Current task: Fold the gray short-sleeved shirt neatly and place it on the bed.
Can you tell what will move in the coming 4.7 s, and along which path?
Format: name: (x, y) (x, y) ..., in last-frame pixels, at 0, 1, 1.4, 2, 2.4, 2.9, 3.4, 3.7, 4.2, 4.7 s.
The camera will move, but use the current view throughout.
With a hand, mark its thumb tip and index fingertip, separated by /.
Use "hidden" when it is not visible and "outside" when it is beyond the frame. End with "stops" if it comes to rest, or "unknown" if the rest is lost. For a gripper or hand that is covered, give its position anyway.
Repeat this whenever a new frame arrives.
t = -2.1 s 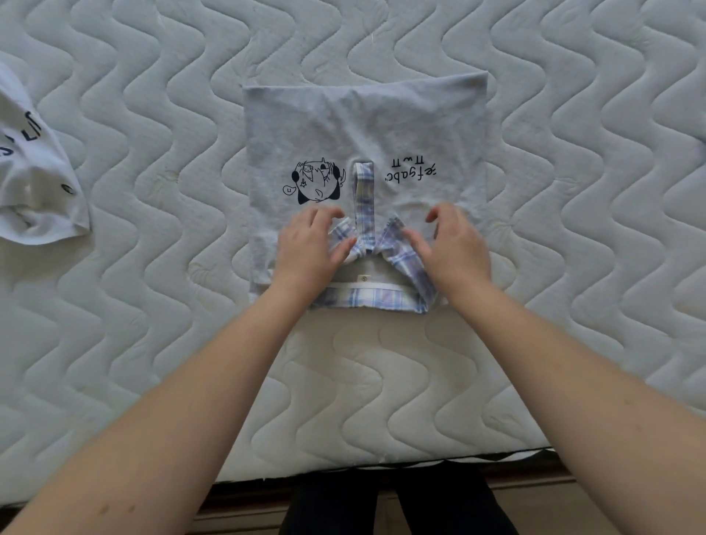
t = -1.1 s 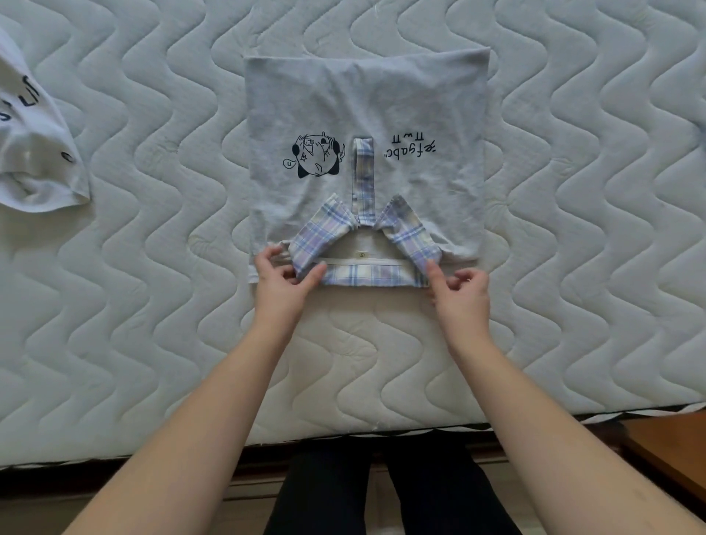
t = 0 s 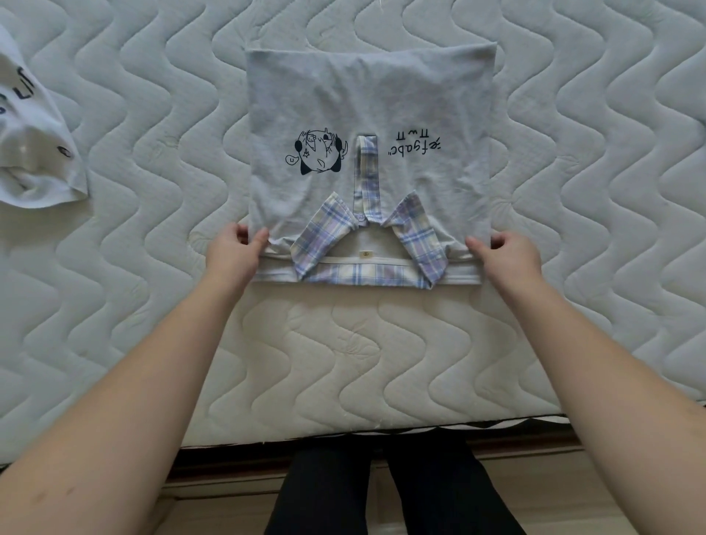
gray shirt with plaid collar: (370, 165) (372, 173) (373, 175) (372, 174) (371, 173) (369, 171) (370, 170) (371, 167) (376, 189) (348, 229)
left hand: (265, 230)/(258, 238) (270, 239)/(254, 235) (373, 170)/(361, 173) (383, 191)/(362, 204) (371, 196)/(361, 193) (394, 228)/(392, 225) (393, 236)/(393, 226) (400, 230)/(391, 223) (274, 269)/(269, 275) (206, 216)/(196, 221)
right hand: (467, 238)/(472, 248) (476, 228)/(489, 224) (395, 217)/(401, 201) (405, 228)/(422, 203) (471, 226)/(492, 216) (466, 252)/(486, 267) (465, 257)/(477, 266) (466, 254)/(489, 265) (468, 290)/(474, 304) (356, 368)/(358, 385)

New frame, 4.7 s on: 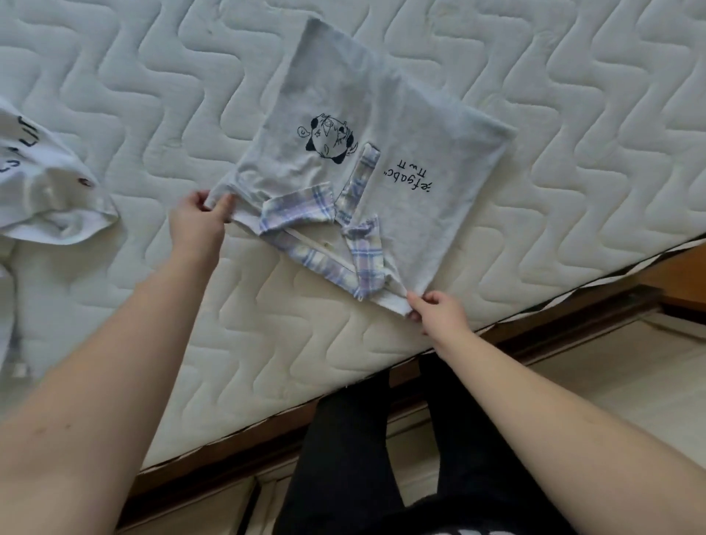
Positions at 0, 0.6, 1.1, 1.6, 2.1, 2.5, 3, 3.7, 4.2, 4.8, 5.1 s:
gray shirt with plaid collar: (362, 168) (342, 183) (339, 192) (344, 193) (339, 199) (300, 227) (471, 222) hidden hidden hidden hidden
left hand: (232, 197)/(226, 202) (278, 285)/(277, 281) (331, 307)/(327, 302) (353, 328)/(366, 314) (377, 287)/(372, 280) (287, 306)/(275, 297) (177, 504)/(198, 430) unknown
right hand: (407, 295)/(414, 308) (375, 297)/(377, 309) (301, 200)/(297, 203) (241, 179)/(209, 163) (259, 186)/(257, 158) (282, 141)/(288, 130) outside unknown

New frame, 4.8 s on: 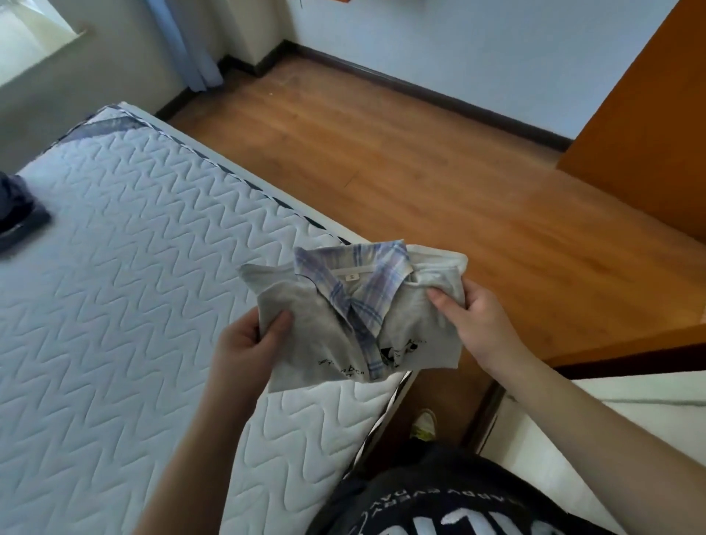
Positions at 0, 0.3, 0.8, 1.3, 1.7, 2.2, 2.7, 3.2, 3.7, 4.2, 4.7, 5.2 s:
gray shirt with plaid collar: (359, 318) (348, 319) (404, 245) (441, 184) (431, 168) (491, 83) (502, 13) outside outside outside outside outside
left hand: (287, 318)/(295, 322) (282, 319)/(287, 322) (337, 240)/(346, 242) (393, 188)/(399, 190) (373, 175)/(377, 186) (443, 66)/(444, 71) (460, 2)/(451, 18) outside outside outside outside outside
right hand: (429, 290)/(425, 284) (410, 287)/(408, 281) (466, 219)/(465, 218) (475, 162)/(475, 158) (469, 130)/(465, 132) (516, 48)/(509, 50) outside outside outside outside outside outside

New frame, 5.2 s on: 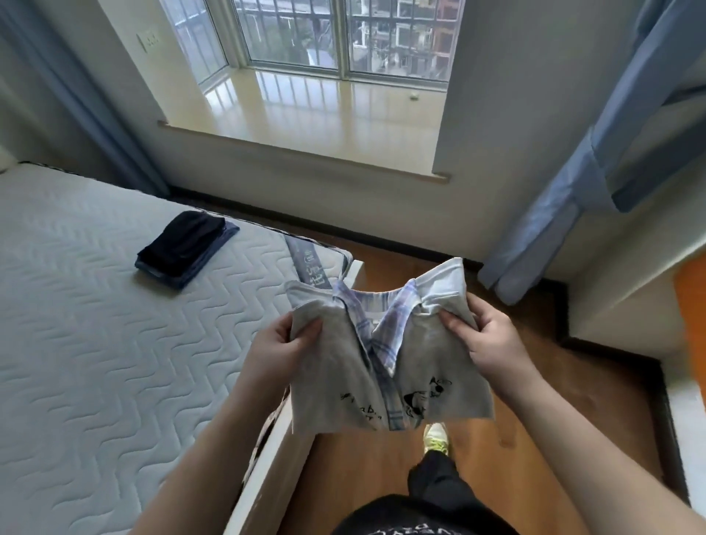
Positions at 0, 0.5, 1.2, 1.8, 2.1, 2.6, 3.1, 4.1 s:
gray shirt with plaid collar: (386, 355) (389, 243) (306, 235) (275, 241) (282, 239) (279, 260) (276, 273) (259, 277)
left hand: (320, 322)/(326, 317) (333, 238)/(331, 236) (260, 249)/(260, 247) (242, 259)/(240, 257) (251, 265)/(249, 263) (246, 292)/(245, 292) (230, 292)/(227, 291) (243, 311)/(241, 315)
right hand: (439, 312)/(435, 296) (420, 201)/(413, 192) (330, 201)/(325, 199) (289, 209)/(289, 211) (292, 211)/(291, 212) (286, 229)/(284, 229) (264, 243)/(271, 242) (272, 247)/(283, 243)

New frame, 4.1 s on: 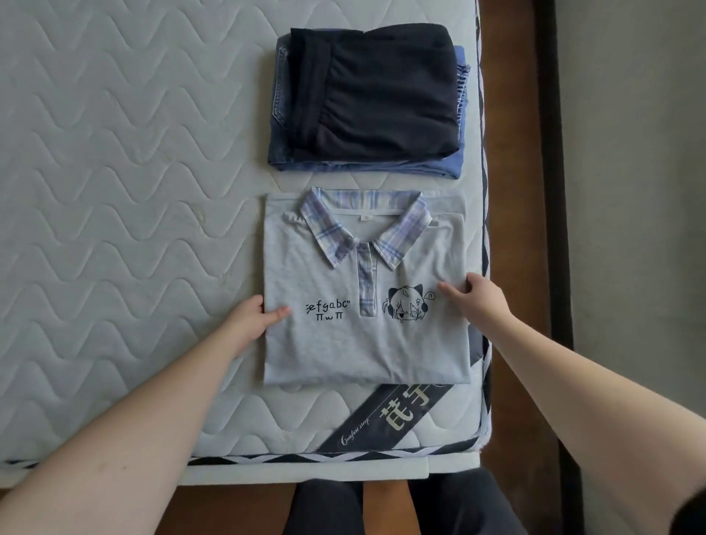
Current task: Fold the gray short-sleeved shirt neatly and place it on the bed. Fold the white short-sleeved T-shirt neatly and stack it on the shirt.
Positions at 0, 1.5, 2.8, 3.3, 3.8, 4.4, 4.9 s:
gray shirt with plaid collar: (366, 289) (364, 275) stops
left hand: (289, 309)/(285, 306) (340, 348)/(329, 313) (331, 367)/(317, 332) (322, 455)/(319, 413) outside unknown
right hand: (438, 283)/(458, 297) (385, 355)/(402, 317) (402, 381)/(417, 345) (407, 446)/(413, 411) outside outside unknown

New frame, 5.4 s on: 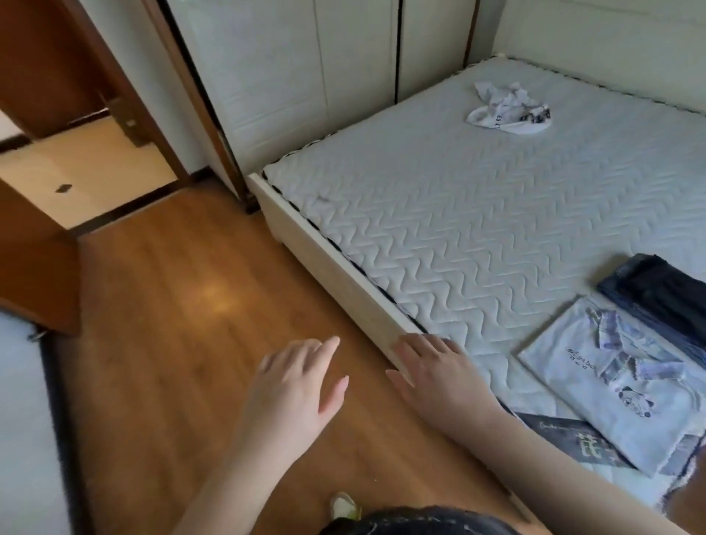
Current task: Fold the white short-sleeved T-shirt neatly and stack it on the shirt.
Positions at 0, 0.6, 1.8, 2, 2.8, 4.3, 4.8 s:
left hand: (342, 377)/(330, 344) (218, 336)/(206, 321) (76, 166)/(77, 166) (89, 149)/(92, 151) (113, 82)/(121, 87) (250, 37)/(259, 38) (290, 53)/(303, 53)
right hand: (388, 371)/(393, 348) (261, 324)/(265, 310) (126, 168)/(138, 165) (129, 155)/(140, 152) (141, 99)/(147, 97) (251, 52)/(266, 54) (280, 59)/(292, 65)

